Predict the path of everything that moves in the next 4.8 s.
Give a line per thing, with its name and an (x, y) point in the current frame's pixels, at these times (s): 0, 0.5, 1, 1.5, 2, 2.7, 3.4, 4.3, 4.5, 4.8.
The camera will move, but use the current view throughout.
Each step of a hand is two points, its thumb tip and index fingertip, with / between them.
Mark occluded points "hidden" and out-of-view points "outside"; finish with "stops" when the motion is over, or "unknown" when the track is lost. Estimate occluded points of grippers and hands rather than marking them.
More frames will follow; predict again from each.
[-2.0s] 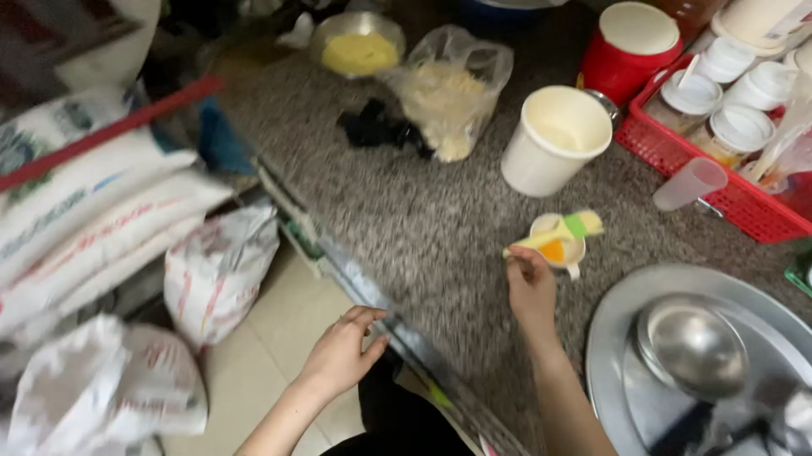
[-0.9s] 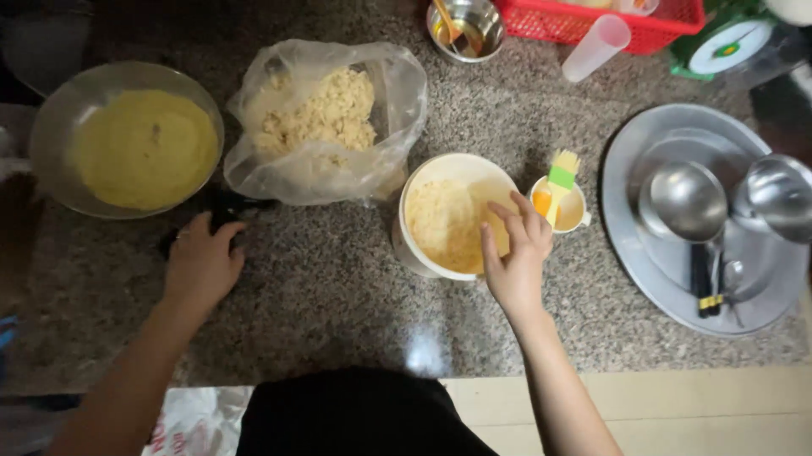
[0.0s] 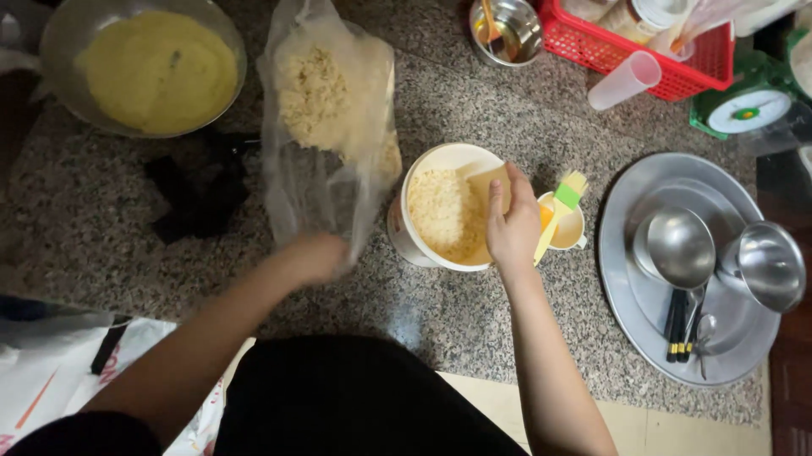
white plastic tub of shredded food: (454, 206) (443, 212) (440, 220) (445, 216) (437, 200) stops
clear plastic bag of pale food pieces: (327, 133) (314, 163) (315, 156) stops
small pale piece of chicken: hidden hidden hidden (313, 153) (451, 160) (459, 152) (455, 161) (447, 154) (450, 155) (443, 153)
left hand: (335, 264)/(337, 263) (307, 185)/(320, 174) (314, 148)/(307, 151) (328, 158)/(323, 153) (443, 161)/(443, 154) (444, 156)/(443, 149) (441, 161)/(441, 151) (446, 164)/(441, 156) stops
right hand: (495, 183)/(505, 165) (477, 186)/(490, 163) (472, 191)/(478, 166) (478, 187)/(485, 162) (471, 171)/(470, 164) (476, 158)/(476, 157) (474, 163)/(473, 165) (464, 157)/(463, 156) (467, 155)/(467, 155) (470, 153)/(470, 154)

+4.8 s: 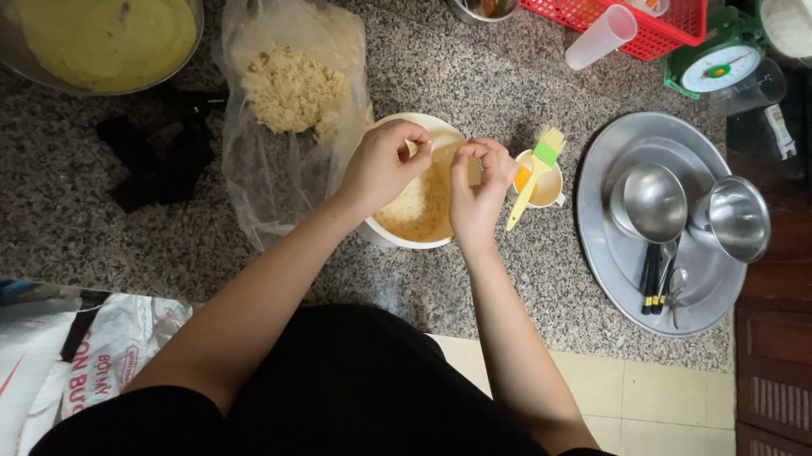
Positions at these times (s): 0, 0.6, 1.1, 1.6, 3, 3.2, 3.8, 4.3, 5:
small pale piece of chicken: (431, 146) (443, 155) (444, 152) (445, 150) (435, 160) (429, 156) (434, 160) (433, 161) (431, 165)
left hand: (428, 152)/(424, 147) (436, 157)/(434, 150) (435, 155)/(438, 149) (424, 151)/(428, 134) (426, 166)/(427, 136) (420, 162)/(420, 132) (422, 164)/(430, 148) (425, 169)/(431, 142) (423, 172)/(429, 140)
right hand: (458, 151)/(458, 153) (446, 161)/(448, 161) (442, 161)/(446, 157) (460, 160)/(459, 163) (441, 169)/(444, 172) (450, 171)/(451, 172) (446, 170)/(447, 165) (435, 170)/(439, 168) (434, 170)/(435, 170)

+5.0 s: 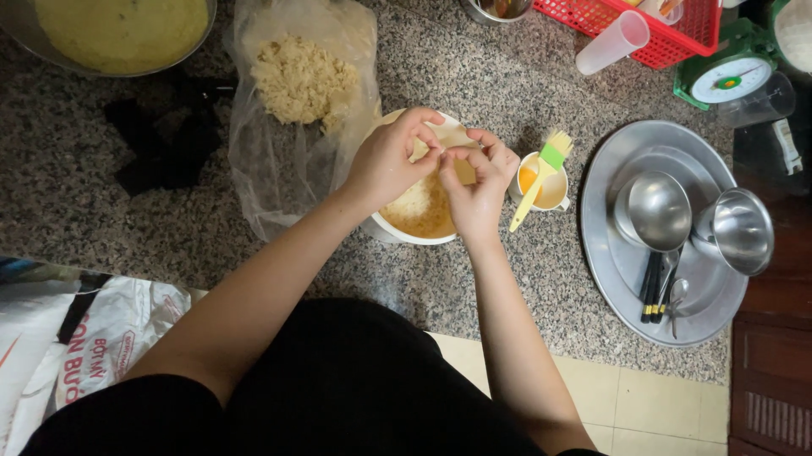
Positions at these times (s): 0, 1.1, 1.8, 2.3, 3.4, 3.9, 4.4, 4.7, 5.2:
left hand: (432, 158)/(441, 125) (422, 149)/(427, 122) (428, 154)/(434, 140) (432, 159)/(445, 138) (481, 161)/(473, 161) (628, 251)/(599, 185) (495, 230)/(521, 151) (303, 120)/(300, 119) (302, 96)/(294, 97)
right hand: (442, 156)/(444, 157) (467, 159)/(462, 163) (449, 153)/(449, 151) (450, 160)/(454, 150) (437, 123)/(441, 119) (420, 135)/(428, 130) (431, 188)/(433, 187) (451, 211)/(455, 206) (457, 220)/(462, 214)

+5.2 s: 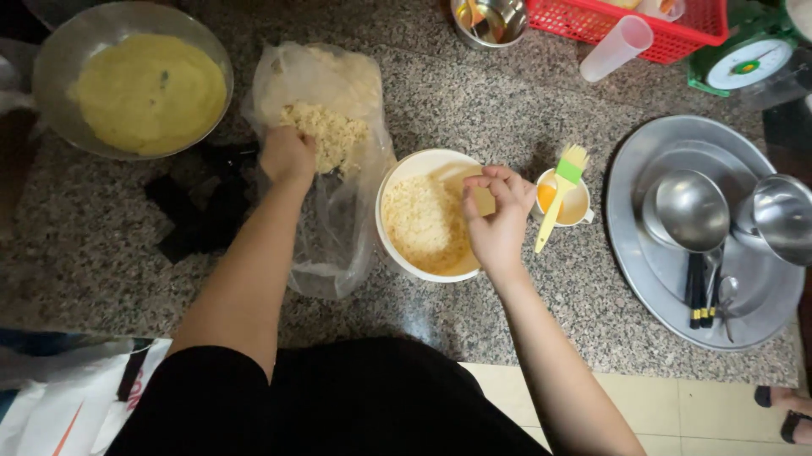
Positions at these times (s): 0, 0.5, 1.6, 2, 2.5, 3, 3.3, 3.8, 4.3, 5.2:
small pale piece of chicken: hidden (320, 133) (449, 176) (442, 179) (451, 183) (444, 177) (456, 182) (456, 186) (450, 188) (445, 188)
left hand: (305, 139)/(301, 142) (324, 139)/(317, 134) (440, 182)/(434, 178) (438, 187)/(433, 181) (447, 192)/(443, 185) (437, 184)/(433, 180) (445, 184)/(439, 182) (453, 198)/(444, 194) (450, 200)/(444, 195) (446, 201)/(437, 194)
right hand: (465, 191)/(466, 184) (476, 185)/(477, 178) (477, 176)/(479, 178) (467, 188)/(474, 187) (455, 192)/(459, 187) (471, 187)/(472, 188) (469, 181)/(467, 184) (462, 186)/(463, 185) (455, 189)/(457, 187) (449, 196)/(452, 191)

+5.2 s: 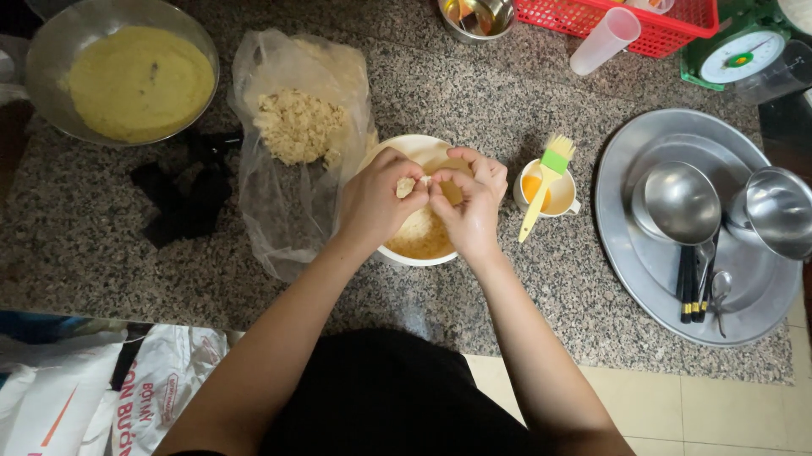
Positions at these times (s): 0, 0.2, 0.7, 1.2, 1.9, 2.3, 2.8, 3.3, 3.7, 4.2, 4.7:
left hand: (426, 192)/(417, 185) (422, 191)/(414, 185) (418, 183)/(412, 179) (418, 181)/(413, 177) (411, 183)/(407, 181) (412, 191)/(405, 189) (409, 184)/(406, 183) (410, 187)/(407, 187) (415, 188)/(412, 189) (414, 186)/(413, 187) (415, 193)/(412, 186)

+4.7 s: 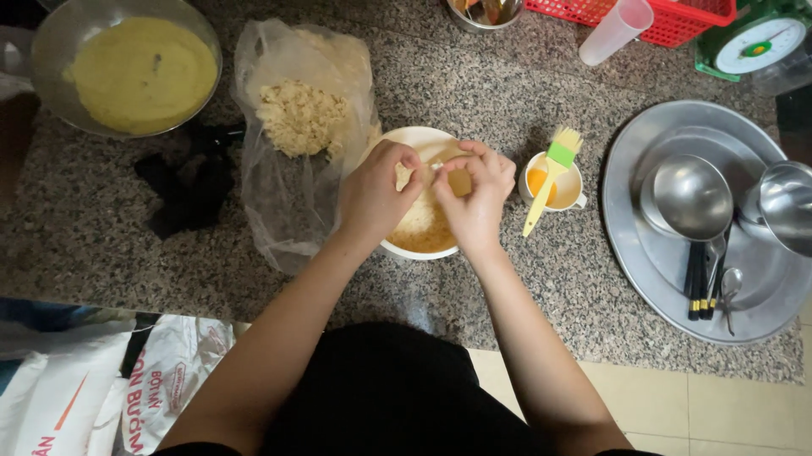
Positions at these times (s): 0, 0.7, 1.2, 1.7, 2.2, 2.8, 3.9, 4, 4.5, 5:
small pale piece of chicken: (430, 166) (367, 158) hidden hidden hidden hidden hidden hidden hidden hidden
small pale piece of chicken: hidden hidden hidden hidden hidden hidden (376, 138) (398, 144) (422, 157) (418, 149)
left hand: (419, 178)/(416, 170) (375, 166)/(370, 147) (288, 160)/(289, 155) (289, 162)/(278, 156) (286, 136)/(283, 143) (296, 134)/(290, 132) (363, 139)/(364, 133) (382, 145)/(382, 136) (415, 146)/(416, 143) (398, 142)/(398, 137)
right hand: (438, 175)/(445, 171) (434, 177)/(437, 172) (439, 177)/(439, 167) (444, 176)/(444, 169) (447, 177)/(447, 171) (449, 176)/(449, 171) (440, 172)/(442, 165) (437, 168)/(437, 162) stops

